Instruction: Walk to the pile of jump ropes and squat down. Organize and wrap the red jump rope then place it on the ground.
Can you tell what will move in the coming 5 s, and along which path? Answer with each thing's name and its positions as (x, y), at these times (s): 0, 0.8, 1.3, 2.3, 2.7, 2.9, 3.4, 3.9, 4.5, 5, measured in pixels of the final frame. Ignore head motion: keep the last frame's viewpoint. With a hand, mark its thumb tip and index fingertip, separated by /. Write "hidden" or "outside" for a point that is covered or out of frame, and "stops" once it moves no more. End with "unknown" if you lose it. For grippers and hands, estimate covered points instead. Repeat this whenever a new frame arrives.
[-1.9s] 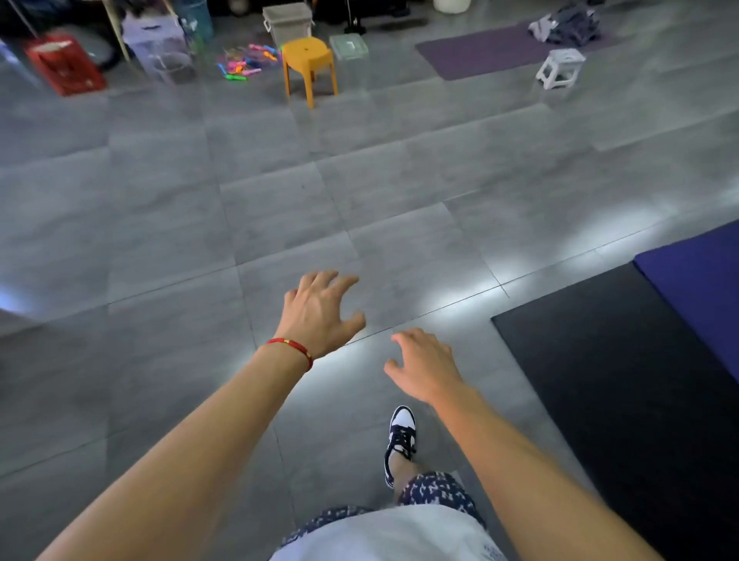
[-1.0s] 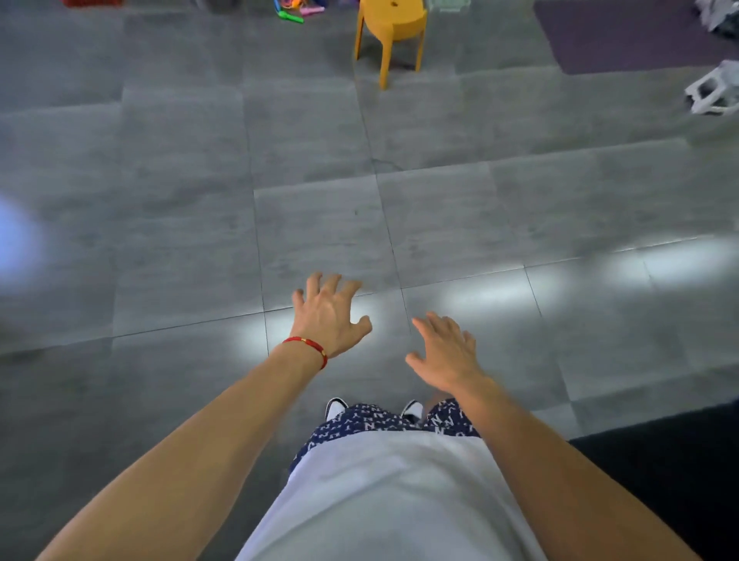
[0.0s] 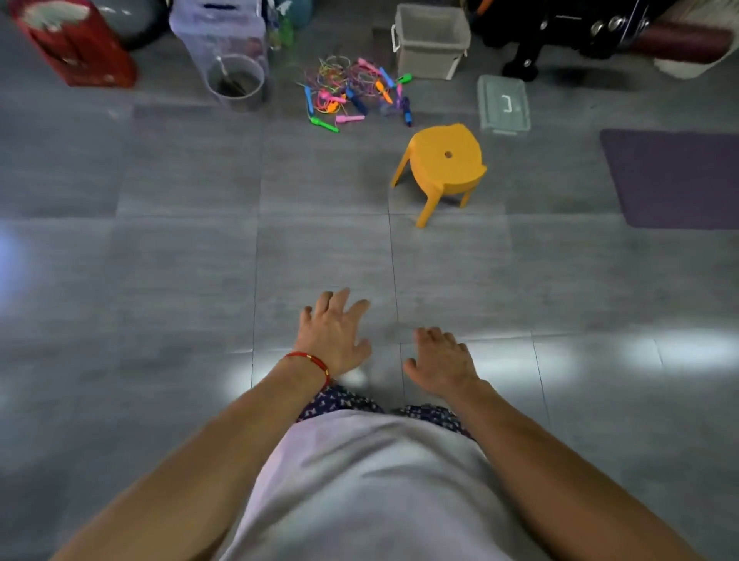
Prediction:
red jump rope with blue handles: (379, 102) (379, 102) (379, 102) (379, 102) (379, 102) (379, 102) (379, 102) (406, 115) (432, 74) (406, 78)
left hand: (368, 340)/(366, 298) (369, 28)/outside outside outside (405, 67)/(400, 62) (401, 76)/(397, 72) (415, 63)/(412, 60) (398, 94)/(394, 74) (413, 73)/(408, 73) (408, 70)/(414, 64)
right hand: (409, 358)/(418, 331) (395, 66)/(405, 53) outside (463, 18)/(461, 16) (422, 97)/(416, 94) (413, 104)/(404, 105) (427, 101)/(421, 102) (417, 110)/(412, 108) (436, 76)/(441, 78) (420, 71)/(416, 63)

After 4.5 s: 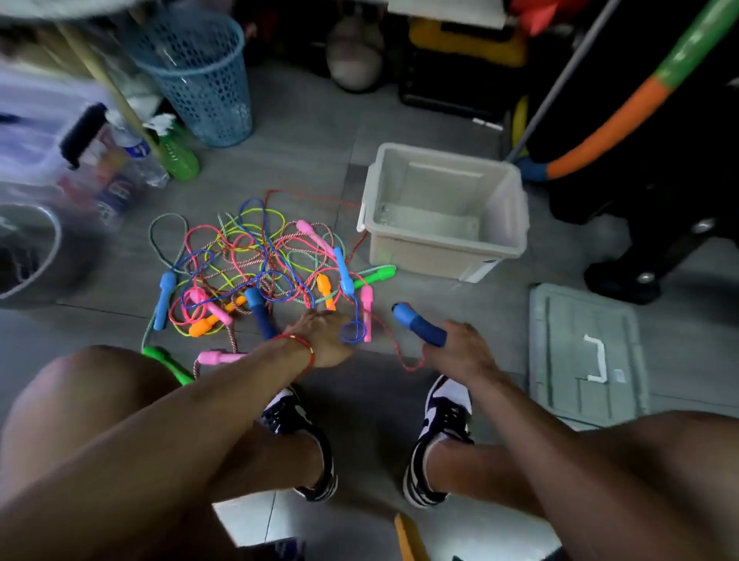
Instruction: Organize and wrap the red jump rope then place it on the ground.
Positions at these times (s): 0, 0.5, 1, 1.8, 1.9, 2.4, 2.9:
red jump rope with blue handles: (413, 333) (311, 379) (291, 375) (315, 375) (319, 383) (323, 382) (318, 362)
left hand: (350, 343)/(347, 326) (302, 385)/(321, 380) (232, 455)/(247, 437) (319, 414)/(319, 411) (308, 405)/(309, 427) (323, 420)/(324, 402) (298, 410)/(296, 363)
right hand: (423, 343)/(436, 343) (341, 397)/(345, 348) (340, 357)/(358, 375) (315, 377)/(335, 381) (332, 380)/(351, 386) (329, 392)/(346, 401) (350, 365)/(359, 369)

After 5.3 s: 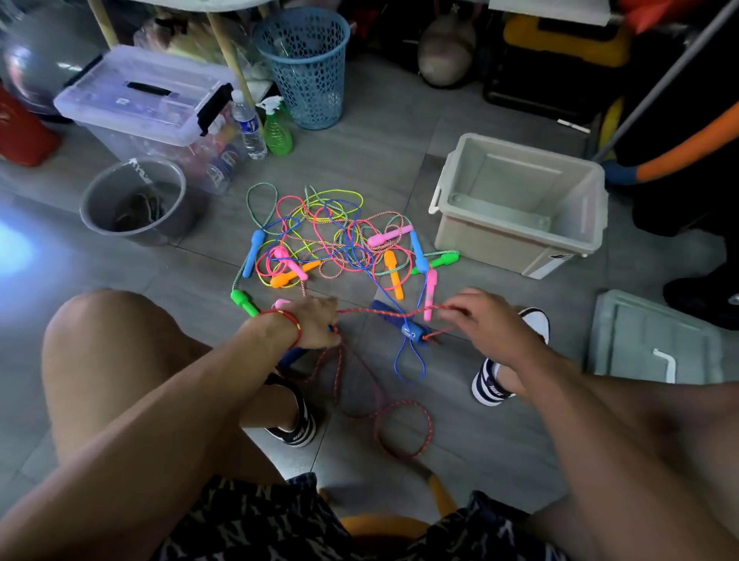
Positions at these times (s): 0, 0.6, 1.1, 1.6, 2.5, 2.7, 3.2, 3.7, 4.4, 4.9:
red jump rope with blue handles: (369, 330) (378, 314) (370, 313) (369, 358) (368, 306) (367, 279) (393, 244) (394, 243) (342, 181) (332, 181)
left hand: (340, 340)/(333, 319) (315, 229)/(320, 251) (359, 237)/(362, 241) (316, 334)/(318, 323) (360, 278)/(348, 276) (359, 247)/(354, 252) (399, 273)/(405, 218) (400, 260)/(390, 248) (355, 193)/(364, 203) (340, 190)/(351, 185)
right hand: (442, 312)/(452, 326) (477, 317)/(477, 333) (471, 292)/(462, 307) (406, 328)/(412, 333) (385, 303)/(381, 286) (393, 263)/(390, 244) (412, 201)/(417, 148) (395, 166)/(413, 184) (405, 178)/(395, 202) (393, 222)/(394, 242)

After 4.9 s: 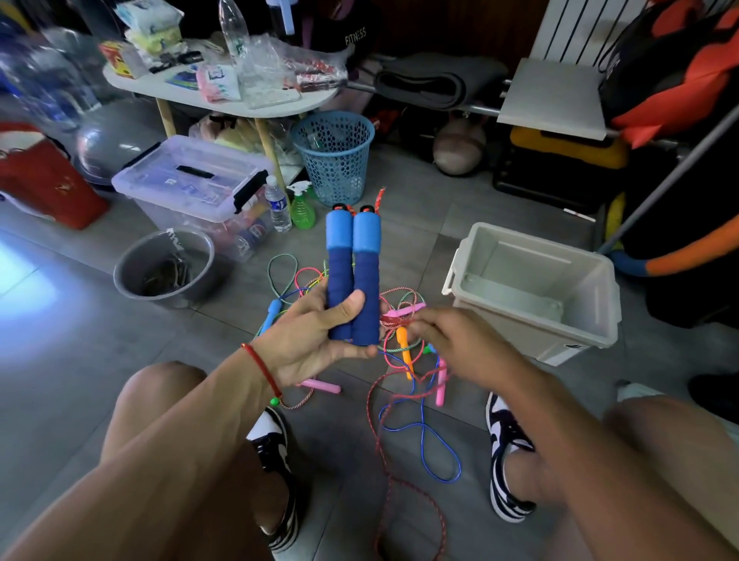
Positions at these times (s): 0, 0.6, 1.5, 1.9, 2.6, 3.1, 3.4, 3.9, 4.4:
red jump rope with blue handles: (356, 283) (368, 290) (429, 404) (368, 315) (339, 313) (404, 404) (440, 450) (403, 338) (394, 337)
left hand: (363, 297)/(373, 289) (378, 320)/(390, 312) (392, 438)/(401, 416) (359, 350)/(347, 331) (333, 332)/(322, 328) (375, 419)/(381, 404) (400, 446)/(421, 432) (385, 375)/(388, 339) (375, 362)/(378, 343)
right hand: (411, 322)/(411, 341) (440, 317)/(439, 330) (442, 364)/(440, 364) (423, 368)/(420, 390) (425, 386)/(424, 358) (427, 364)/(440, 362) (433, 367)/(433, 364) (434, 370)/(425, 382) (412, 367)/(406, 392)

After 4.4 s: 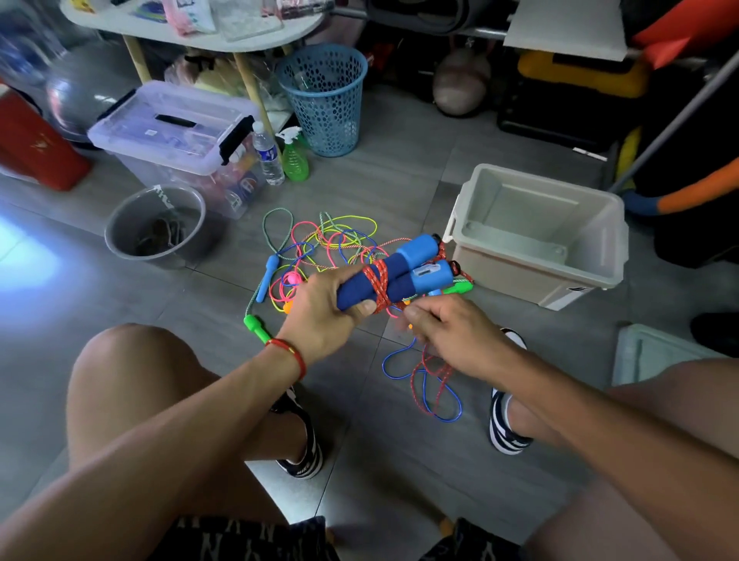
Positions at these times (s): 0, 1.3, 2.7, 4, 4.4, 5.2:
red jump rope with blue handles: (390, 280) (389, 275) (414, 326) (431, 365) (373, 274) (391, 317)
left hand: (372, 305)/(374, 287) (402, 310)/(390, 300) (393, 344)/(397, 298) (411, 382)/(423, 325) (373, 288)/(375, 271) (404, 340)/(395, 295)
right hand: (410, 309)/(404, 334) (384, 278)/(414, 312) (410, 311)/(418, 294) (433, 317)/(437, 322) (406, 313)/(396, 322) (420, 335)/(419, 327)

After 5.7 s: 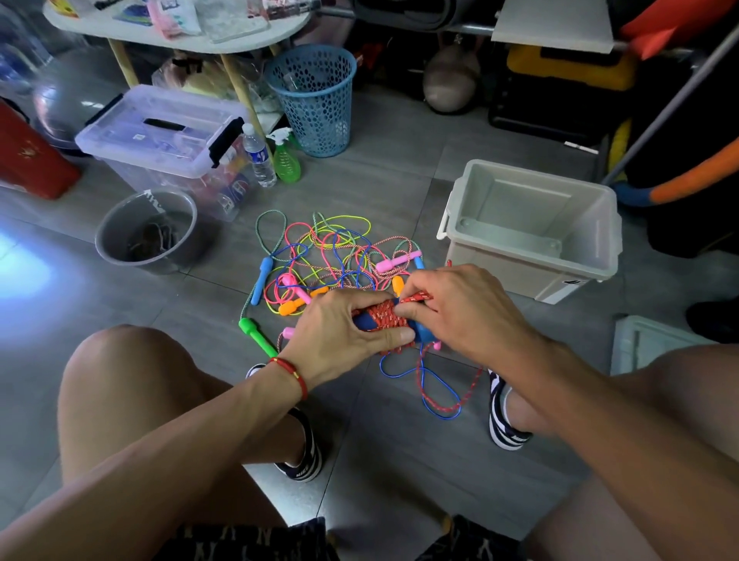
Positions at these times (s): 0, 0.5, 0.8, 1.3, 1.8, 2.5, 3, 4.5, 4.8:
red jump rope with blue handles: (390, 318) (413, 348) (411, 323) (362, 277) (386, 264) (371, 273) (374, 270) (380, 243) (365, 254)
left hand: (412, 333)/(398, 312) (402, 370)/(411, 319) (407, 339)/(415, 289) (362, 283)/(364, 266) (388, 307)/(372, 265) (369, 277)/(363, 288) (363, 275)/(375, 292) (387, 282)/(360, 259) (370, 286)/(352, 265)
right hand: (391, 304)/(402, 297) (417, 317)/(422, 315) (434, 314)/(433, 313) (378, 307)/(415, 328) (374, 249)/(376, 273) (380, 258)/(398, 299) (385, 251)/(389, 275) (382, 244)/(382, 272) (377, 259)/(371, 275)

